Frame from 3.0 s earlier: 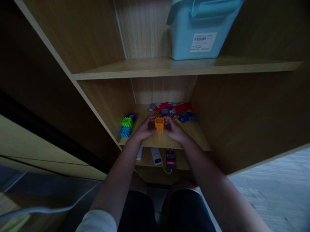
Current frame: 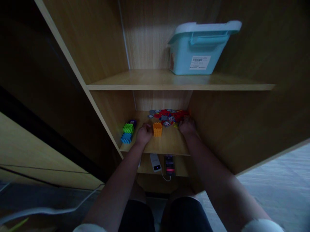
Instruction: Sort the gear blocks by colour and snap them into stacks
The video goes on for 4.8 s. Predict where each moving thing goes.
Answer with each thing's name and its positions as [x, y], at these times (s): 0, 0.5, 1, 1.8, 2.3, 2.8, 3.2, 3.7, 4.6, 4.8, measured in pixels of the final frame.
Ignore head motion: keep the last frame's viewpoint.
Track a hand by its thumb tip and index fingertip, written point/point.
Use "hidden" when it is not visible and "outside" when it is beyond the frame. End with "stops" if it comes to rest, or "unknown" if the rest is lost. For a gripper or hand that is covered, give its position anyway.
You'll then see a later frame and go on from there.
orange gear block: hidden [183, 118] [172, 125] [181, 122] [180, 123] [173, 140] [172, 143] [171, 140] [161, 135] [162, 136]
right hand: [181, 122]/[182, 118] [180, 122]/[178, 120] [171, 128]/[171, 125] [182, 121]/[182, 121] [181, 121]/[180, 122] [174, 137]/[169, 135] [174, 138]/[167, 135] [170, 139]/[167, 133] [170, 149]/[169, 144] [174, 155]/[172, 151]

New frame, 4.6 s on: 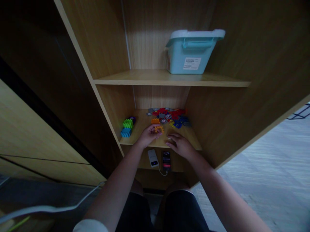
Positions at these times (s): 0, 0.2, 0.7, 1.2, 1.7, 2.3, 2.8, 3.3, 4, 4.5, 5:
small white square insert: hidden hidden [174, 137] [164, 131] [163, 133] [163, 132] stops
left hand: [163, 134]/[161, 127] [163, 136]/[162, 127] [162, 135]/[162, 127] [160, 131]/[161, 127] [162, 133]/[162, 130] [159, 128]/[161, 132] [160, 130]/[161, 132] [161, 130]/[163, 133] [162, 133]/[161, 130] [160, 130]/[161, 129] [159, 130]/[160, 129]
right hand: [167, 143]/[166, 139] [170, 148]/[168, 144] [175, 134]/[174, 133] [164, 129]/[162, 128] [162, 130]/[162, 130] [163, 129]/[163, 130] [162, 130]/[162, 130] [163, 129]/[163, 130] [162, 132]/[161, 127] [161, 133]/[160, 127] [163, 131]/[161, 131]

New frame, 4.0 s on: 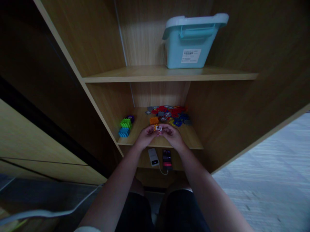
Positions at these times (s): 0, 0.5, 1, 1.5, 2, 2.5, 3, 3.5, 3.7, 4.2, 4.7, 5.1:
right hand: [160, 131]/[159, 126] [159, 132]/[158, 126] [161, 130]/[160, 130] [165, 128]/[164, 127] [162, 129]/[161, 129] [161, 130]/[160, 129] [160, 131]/[159, 131] [160, 132]/[158, 133] [160, 132]/[159, 133] [159, 133]/[158, 133] [160, 132]/[159, 132] [159, 130]/[163, 126]

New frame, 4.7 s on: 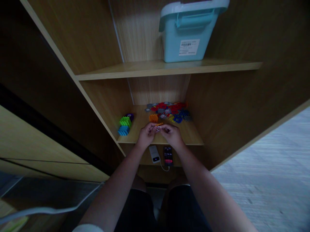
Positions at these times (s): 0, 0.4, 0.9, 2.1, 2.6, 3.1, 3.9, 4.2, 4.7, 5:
orange gear block: [159, 125] [158, 125] [158, 125] [157, 126] [153, 122] [155, 117] stops
small white square insert: [157, 128] [157, 127] [158, 126] [157, 126] [152, 122] [155, 117] stops
left hand: [158, 128]/[157, 127] [156, 127]/[154, 125] [158, 127]/[155, 125] [154, 125]/[154, 128] [149, 118]/[150, 122] [146, 114]/[148, 118] [153, 122]/[149, 115] stops
right hand: [159, 129]/[158, 130] [159, 127]/[162, 123] [160, 127]/[161, 123] [157, 134]/[154, 132] [154, 126]/[153, 124] [155, 120]/[156, 116] stops

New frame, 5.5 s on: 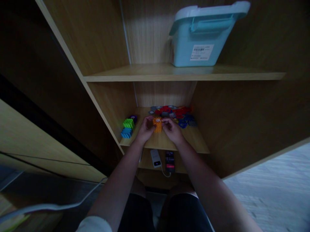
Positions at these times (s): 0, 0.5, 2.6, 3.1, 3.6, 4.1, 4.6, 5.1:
orange gear block with white centre: hidden hidden hidden [182, 104] [179, 112] [162, 125] [157, 119] [158, 116]

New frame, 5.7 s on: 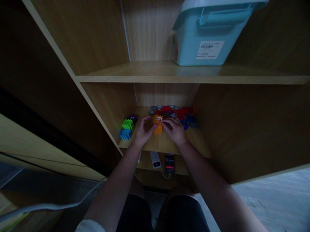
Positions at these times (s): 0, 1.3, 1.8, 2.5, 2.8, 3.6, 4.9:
orange gear block: hidden hidden hidden hidden hidden [188, 107] [167, 115]
right hand: [163, 124]/[161, 122] [163, 126]/[160, 124] [165, 124]/[162, 124] [184, 111]/[188, 110] [184, 110]/[190, 110] [183, 111]/[185, 111] [169, 121]/[168, 118]

